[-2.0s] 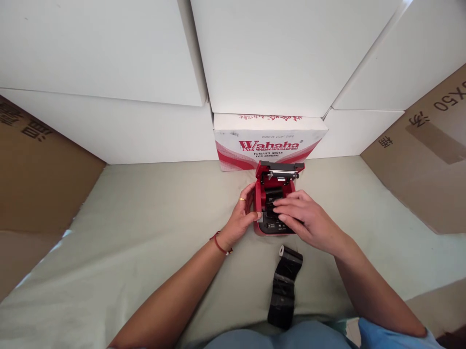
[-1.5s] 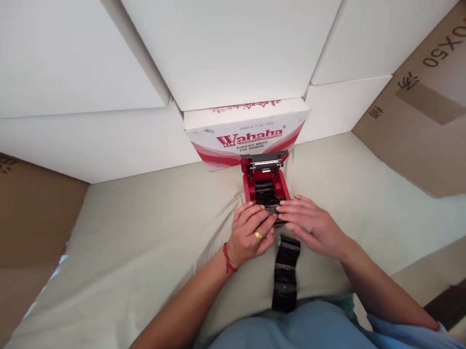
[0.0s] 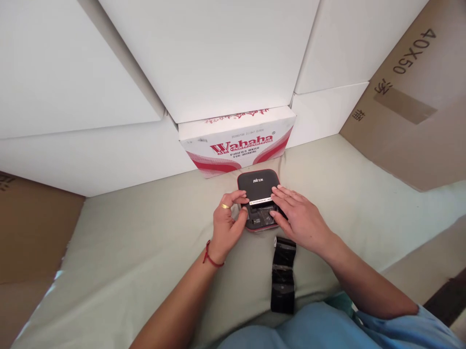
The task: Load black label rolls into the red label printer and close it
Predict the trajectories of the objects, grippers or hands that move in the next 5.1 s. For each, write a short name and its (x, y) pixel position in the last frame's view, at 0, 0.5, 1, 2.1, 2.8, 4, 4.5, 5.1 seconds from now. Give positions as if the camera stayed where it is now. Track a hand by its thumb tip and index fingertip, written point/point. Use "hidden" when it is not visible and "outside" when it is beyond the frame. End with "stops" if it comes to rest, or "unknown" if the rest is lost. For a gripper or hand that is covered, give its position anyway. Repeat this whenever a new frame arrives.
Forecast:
black label roll with shorter tail: (264, 215) (264, 215) (264, 215) (300, 209) (319, 219) stops
black label roll with longer tail: (283, 272) (283, 272) (283, 272) (283, 272) hidden (259, 202) (260, 200) (267, 215)
left hand: (243, 206)/(246, 194) (247, 211)/(235, 172) (247, 211)/(235, 180) (248, 212)/(238, 182) (247, 211)/(239, 183) (247, 210)/(239, 183) (264, 231)/(275, 222) (263, 232)/(273, 226)
right hand: (272, 210)/(268, 196) (286, 238)/(272, 229) (285, 231)/(270, 228) (305, 201)/(301, 201) unknown

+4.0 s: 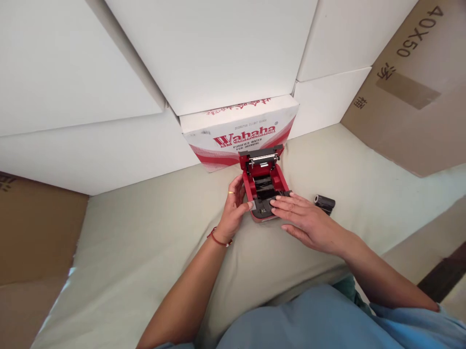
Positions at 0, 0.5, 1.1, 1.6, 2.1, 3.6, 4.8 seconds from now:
black label roll with shorter tail: (325, 205) (325, 205) (325, 205) (325, 205) (325, 205) (325, 205) (320, 223)
black label roll with longer tail: (266, 193) (267, 190) (273, 205) (270, 205) (270, 205) (269, 205) (280, 263)
left hand: (253, 202)/(243, 176) (271, 221)/(282, 211) (269, 222)/(280, 215) (246, 198)/(249, 183) (256, 200)/(237, 162) (252, 200)/(243, 171) (251, 199)/(243, 171)
right hand: (282, 226)/(267, 214) (290, 214)/(277, 202) (282, 179)/(273, 177) (279, 198)/(276, 187) (282, 224)/(274, 213) (276, 200)/(275, 193) (326, 213)/(319, 208)

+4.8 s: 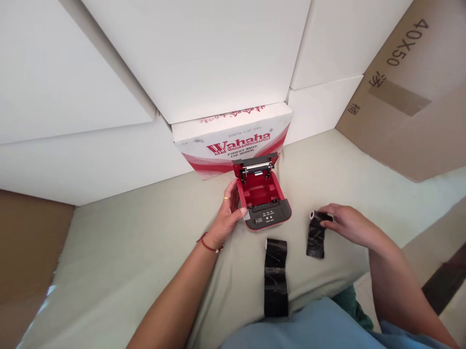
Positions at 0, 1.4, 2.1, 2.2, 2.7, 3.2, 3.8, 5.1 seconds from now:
black label roll with shorter tail: (317, 231) (260, 202) (262, 200) (262, 200) (263, 214) (263, 214) (263, 214) (309, 211)
left hand: (246, 208)/(238, 179) (248, 207)/(235, 180) (268, 224)/(275, 218) (268, 224)/(275, 218) (257, 219)/(262, 204) (246, 206)/(243, 187) (250, 210)/(233, 177) (248, 212)/(238, 180)
right hand: (323, 220)/(316, 215) (285, 228)/(272, 220) (275, 147)/(265, 146) (274, 156)/(262, 162) (267, 210)/(269, 193) (276, 207)/(268, 196) (284, 237)/(272, 231) (318, 201)/(317, 203)

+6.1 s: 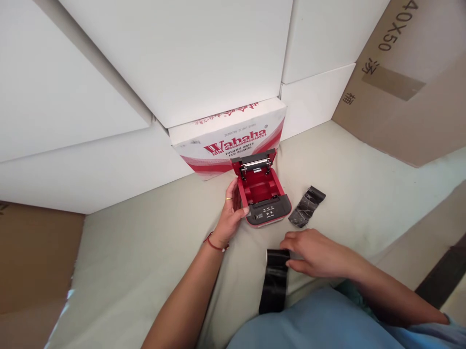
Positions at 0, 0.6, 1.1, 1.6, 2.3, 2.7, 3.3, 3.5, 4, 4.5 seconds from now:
black label roll with longer tail: (276, 274) (261, 196) (255, 198) (258, 196) (263, 205) (267, 200) (267, 200) (267, 200) (267, 200) (258, 195)
left hand: (249, 207)/(238, 178) (250, 208)/(239, 178) (251, 208)/(239, 178) (257, 217)/(259, 203) (262, 222)/(272, 216) (251, 211)/(251, 194) (250, 210)/(229, 172) (249, 209)/(227, 174) (251, 208)/(235, 179) (250, 209)/(238, 180)
right hand: (290, 261)/(283, 254) (269, 185)/(264, 181) (269, 196)/(262, 193) (277, 225)/(264, 215) (269, 174)/(261, 176) (271, 203)/(266, 191) (277, 216)/(269, 207) (281, 229)/(271, 219) (269, 191)/(263, 191) (261, 187)/(256, 184)

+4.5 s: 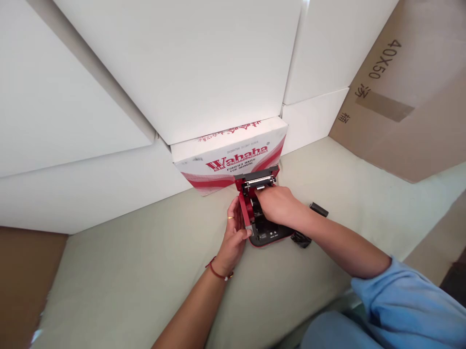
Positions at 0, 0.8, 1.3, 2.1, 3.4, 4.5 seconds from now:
black label roll with shorter tail: (309, 225) (309, 225) (342, 253) (264, 214) (269, 229) (269, 230)
black label roll with longer tail: (262, 215) (344, 238) (344, 233) (344, 224) stops
left hand: (253, 228)/(240, 196) (252, 227)/(240, 196) (253, 228)/(241, 196) (248, 226)/(239, 203) (272, 241)/(283, 233) (251, 224)/(226, 188)
right hand: (263, 204)/(257, 201) (322, 209)/(318, 205) (338, 239)/(317, 232) (262, 206)/(253, 202) (280, 218)/(273, 208) (285, 248)/(274, 241)

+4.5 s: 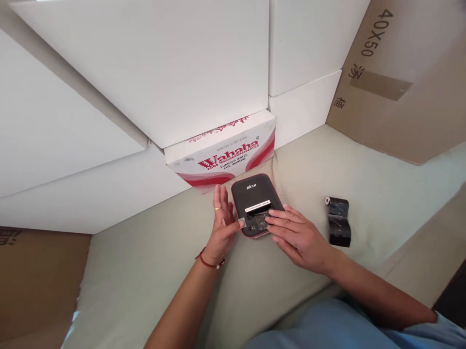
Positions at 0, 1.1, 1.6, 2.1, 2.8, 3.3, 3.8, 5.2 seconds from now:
black label roll with shorter tail: (260, 221) (256, 211) (302, 228) (298, 237) stops
black label roll with longer tail: (338, 220) (338, 220) (338, 220) (336, 217) (259, 209) (255, 204) (251, 210) (263, 220)
left hand: (244, 217)/(220, 185) (245, 220)/(234, 192) (246, 219)/(235, 191) (246, 220)/(236, 191) (246, 221)/(236, 192) (248, 221)/(237, 191) (244, 219)/(233, 193) (251, 228)/(245, 209)
right hand: (275, 237)/(264, 231) (258, 197)/(255, 200) (307, 209)/(304, 209) (340, 206)/(338, 201) (266, 197)/(259, 191) (258, 194)/(251, 186) (276, 235)/(259, 224) (276, 209)/(262, 199)

